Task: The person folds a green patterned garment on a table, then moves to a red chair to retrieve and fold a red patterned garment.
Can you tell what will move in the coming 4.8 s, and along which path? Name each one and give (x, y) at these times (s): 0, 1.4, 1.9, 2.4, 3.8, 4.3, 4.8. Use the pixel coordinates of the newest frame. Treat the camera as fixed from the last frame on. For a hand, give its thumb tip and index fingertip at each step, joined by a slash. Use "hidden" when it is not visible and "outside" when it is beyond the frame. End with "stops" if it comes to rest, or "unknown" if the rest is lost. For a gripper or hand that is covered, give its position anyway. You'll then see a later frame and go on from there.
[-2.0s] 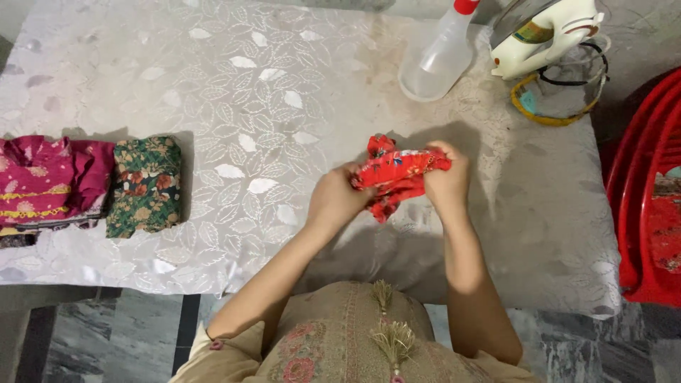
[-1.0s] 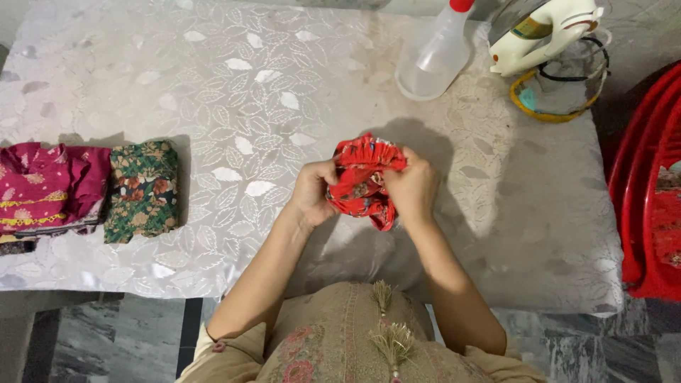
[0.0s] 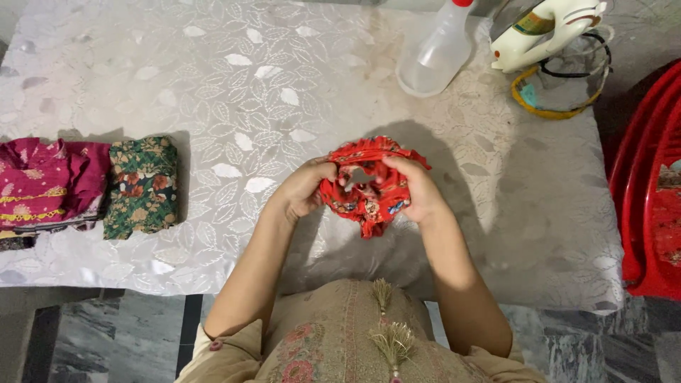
red floral shorts: (368, 191) (369, 148) (371, 141) (365, 135) (398, 143) (396, 146) (401, 160)
left hand: (336, 176)/(350, 165) (290, 116)/(303, 120) (360, 168)/(341, 170) (311, 141)/(315, 134) (346, 131)/(356, 131) (325, 100)/(338, 103) (367, 143)/(373, 130)
right hand: (390, 160)/(382, 166) (456, 127)/(440, 122) (409, 149)/(420, 129) (414, 156)/(410, 140) (427, 142)/(424, 136) (388, 176)/(407, 153) (387, 154)/(407, 128)

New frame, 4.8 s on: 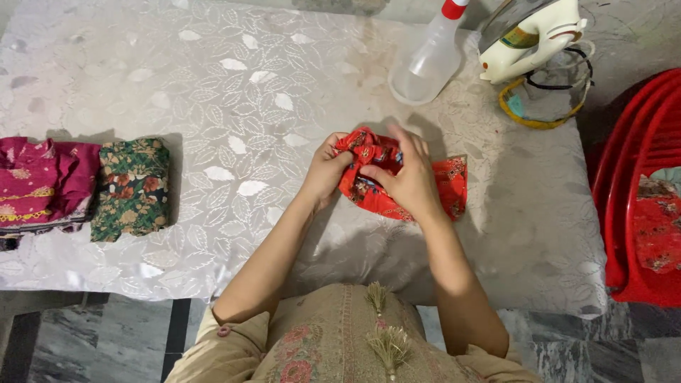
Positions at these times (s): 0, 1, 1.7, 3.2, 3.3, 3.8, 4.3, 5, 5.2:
red floral shorts: (383, 170) (382, 194) (376, 200) (373, 195) (374, 194) (369, 198) (379, 193) (358, 162) (356, 168)
left hand: (351, 156)/(355, 144) (350, 166)/(350, 149) (333, 155)/(333, 137) (351, 176)/(349, 170) (348, 171)/(347, 167) (345, 176)/(355, 173) (338, 147)/(363, 151) (274, 129)/(290, 113) (285, 157)/(291, 118)
right hand: (369, 165)/(386, 139) (382, 158)/(379, 159) (373, 182)/(369, 178) (382, 173)/(374, 170) (385, 168)/(371, 167) (383, 164)/(375, 172) (409, 146)/(402, 140) (434, 138)/(419, 139) (436, 134)/(415, 133)

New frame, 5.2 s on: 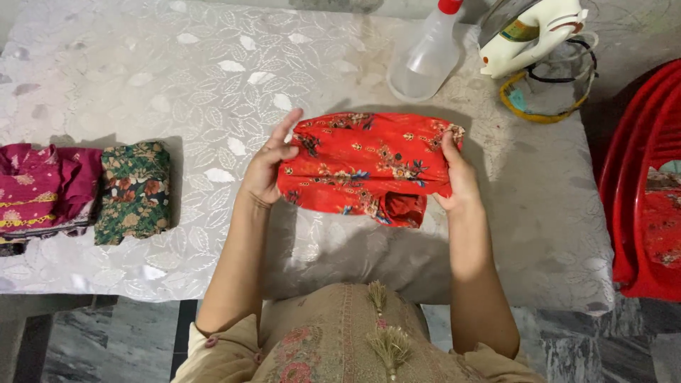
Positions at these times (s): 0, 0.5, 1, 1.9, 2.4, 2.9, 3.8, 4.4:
red floral shorts: (367, 165) (349, 156) (353, 124) (339, 96) (345, 101) (345, 107) (358, 127) (351, 122)
left hand: (295, 151)/(303, 112) (296, 131)/(290, 106) (299, 133)/(296, 123) (313, 110)/(292, 94) (344, 147)/(362, 149) (349, 160)/(360, 151) (296, 107)/(302, 88) (312, 141)/(298, 115)
right hand: (451, 132)/(429, 130) (421, 132)/(419, 130) (412, 150)/(409, 144) (383, 167)/(379, 142) (377, 166)/(376, 139) (391, 151)/(388, 135) (430, 136)/(425, 126) (426, 152)/(421, 143)

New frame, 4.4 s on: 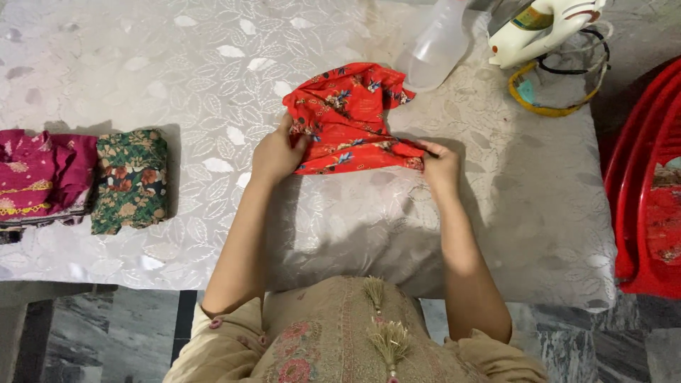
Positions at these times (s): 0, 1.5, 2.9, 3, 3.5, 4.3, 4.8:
red floral shorts: (347, 120) (352, 125) (354, 132) (352, 133) (347, 131) (337, 125) (322, 142)
left hand: (306, 141)/(292, 114) (322, 158)/(289, 128) (311, 178)/(314, 136) (314, 184)/(326, 159) (357, 209)/(357, 205) (362, 224)/(364, 215) (359, 138)/(370, 127)
right hand: (423, 151)/(418, 141) (401, 169)/(414, 178) (407, 201)/(409, 190) (405, 204)/(407, 189) (399, 206)/(407, 192) (383, 179)/(398, 159) (368, 198)/(367, 175)

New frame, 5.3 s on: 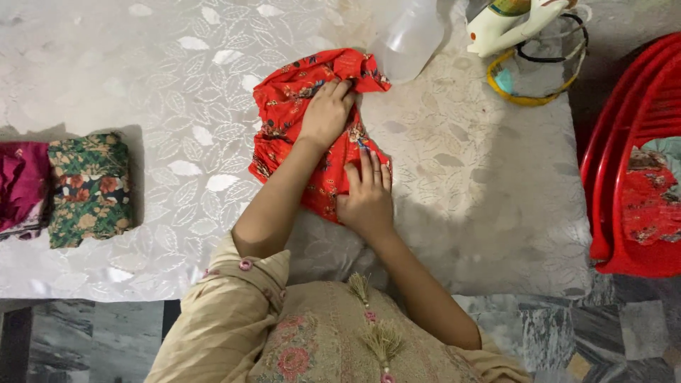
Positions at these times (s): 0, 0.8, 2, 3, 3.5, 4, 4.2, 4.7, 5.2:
red floral shorts: (319, 133) (336, 128) (293, 126) (297, 118) (294, 119) (291, 124) (294, 124) (301, 132) (304, 144)
left hand: (347, 103)/(350, 92) (336, 176)/(320, 142) (333, 161)/(324, 147) (320, 161)/(326, 151) (319, 162)/(323, 152) (317, 167)/(318, 151) (314, 177)/(316, 161) (303, 185)/(304, 176) (349, 213)/(355, 205)
right hand: (347, 194)/(351, 163) (365, 180)/(378, 150) (383, 153)/(389, 137) (374, 142)/(381, 137) (371, 163)/(378, 161) (367, 173)/(367, 160) (371, 179)/(362, 167) (360, 200)/(364, 198) (370, 187)/(366, 181)

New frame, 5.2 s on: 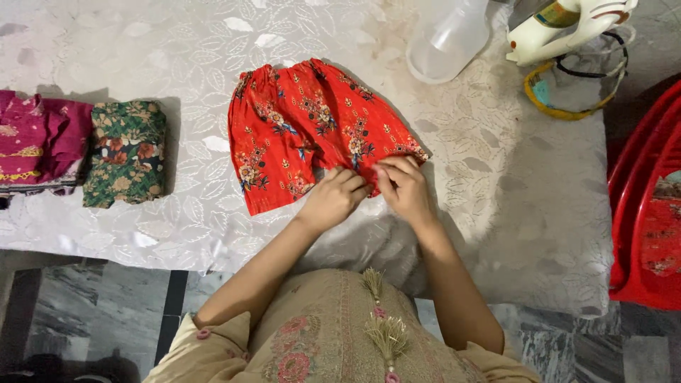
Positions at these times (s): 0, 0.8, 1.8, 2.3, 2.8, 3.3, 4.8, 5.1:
red floral shorts: (313, 128) (315, 131) (326, 130) (328, 129) (335, 141) (365, 125) stops
left hand: (359, 197)/(364, 188) (363, 206)/(377, 193) (345, 179)/(332, 162) (325, 147)/(311, 132) (329, 157)/(325, 130) (330, 114)/(320, 69) (310, 162)/(287, 162) (323, 182)/(306, 168)
right hand: (379, 170)/(375, 164) (390, 121)/(393, 97) (413, 139)/(422, 122) (406, 191)/(405, 183) (402, 127)/(408, 127) (455, 143)/(463, 141) (416, 155)/(424, 159) (411, 156)/(423, 156)

